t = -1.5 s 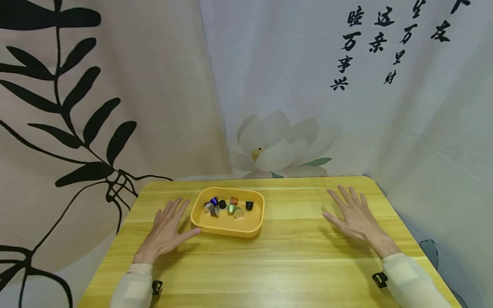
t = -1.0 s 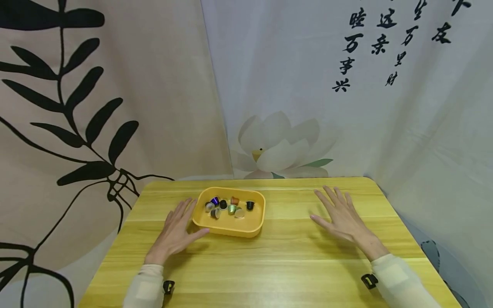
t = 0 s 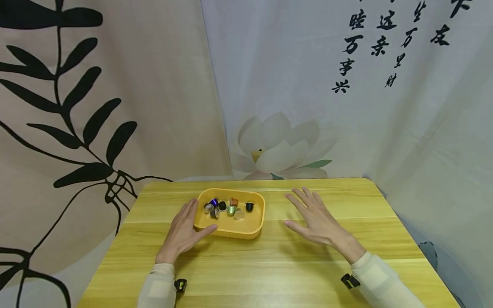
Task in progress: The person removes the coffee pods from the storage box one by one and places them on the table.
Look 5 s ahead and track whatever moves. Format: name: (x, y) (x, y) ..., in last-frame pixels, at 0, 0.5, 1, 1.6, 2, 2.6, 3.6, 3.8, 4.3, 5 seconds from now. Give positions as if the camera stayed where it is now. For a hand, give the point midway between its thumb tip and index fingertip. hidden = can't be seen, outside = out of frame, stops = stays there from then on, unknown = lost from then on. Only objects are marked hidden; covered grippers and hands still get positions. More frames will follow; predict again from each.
gold coffee pod: (239, 215) (239, 215) (239, 215) (239, 215) (239, 215) (239, 215) (238, 214) (238, 214) (241, 210) (248, 207)
right hand: (281, 208) (270, 208) (248, 208) (236, 209) (234, 213) (233, 215) (231, 214) (231, 214) (234, 208) (241, 204)

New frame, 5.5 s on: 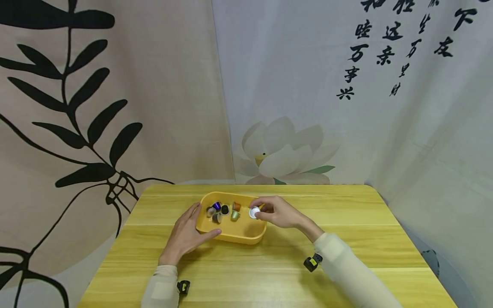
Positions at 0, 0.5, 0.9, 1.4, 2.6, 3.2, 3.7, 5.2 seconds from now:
gold coffee pod: (254, 212) (266, 212) (277, 213) (283, 219) (281, 225) stops
right hand: (247, 212) (259, 214) (270, 214) (276, 220) (273, 227) (273, 228) (273, 229) (271, 212)

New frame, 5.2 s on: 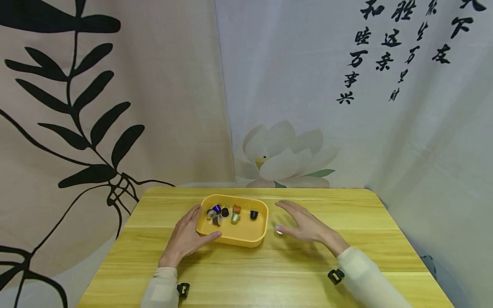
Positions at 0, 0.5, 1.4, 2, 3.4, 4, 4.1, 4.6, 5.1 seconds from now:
black coffee pod: (253, 215) (253, 215) (253, 215) (253, 215) (255, 216) (254, 216) (254, 215) (255, 209) (261, 201)
right hand: (271, 214) (258, 211) (246, 215) (246, 213) (248, 216) (248, 216) (248, 216) (248, 209) (254, 202)

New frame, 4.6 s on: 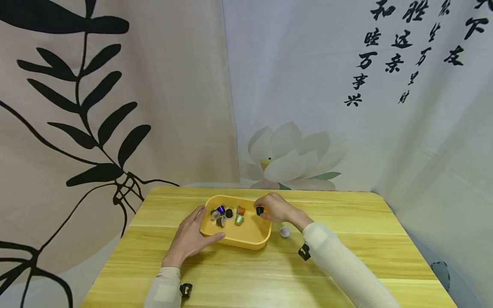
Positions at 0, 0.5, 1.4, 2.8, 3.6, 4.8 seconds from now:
black coffee pod: (260, 210) (266, 203) (279, 210) (286, 218) (289, 215) (298, 225)
right hand: (252, 211) (258, 203) (271, 211) (279, 216) (281, 214) (290, 227)

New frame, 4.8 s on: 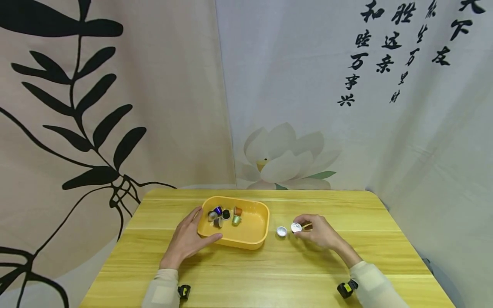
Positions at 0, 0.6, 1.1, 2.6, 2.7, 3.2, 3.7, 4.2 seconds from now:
right hand: (288, 230) (288, 233) (287, 233) (287, 222) (287, 220) (281, 214) (269, 210) (251, 209)

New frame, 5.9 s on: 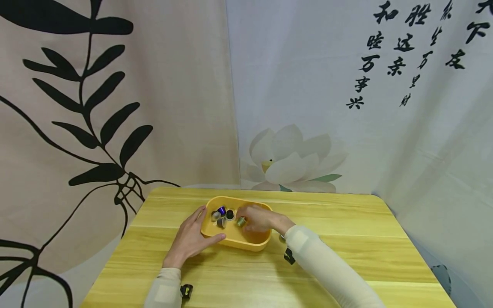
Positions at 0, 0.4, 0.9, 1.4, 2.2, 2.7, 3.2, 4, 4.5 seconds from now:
light green coffee pod: (241, 222) (243, 225) (244, 227) (243, 223) (254, 218) (261, 219) (271, 220) (288, 218) (301, 221)
right hand: (235, 224) (237, 227) (239, 228) (238, 224) (248, 218) (255, 217) (264, 221) (278, 220) (291, 221)

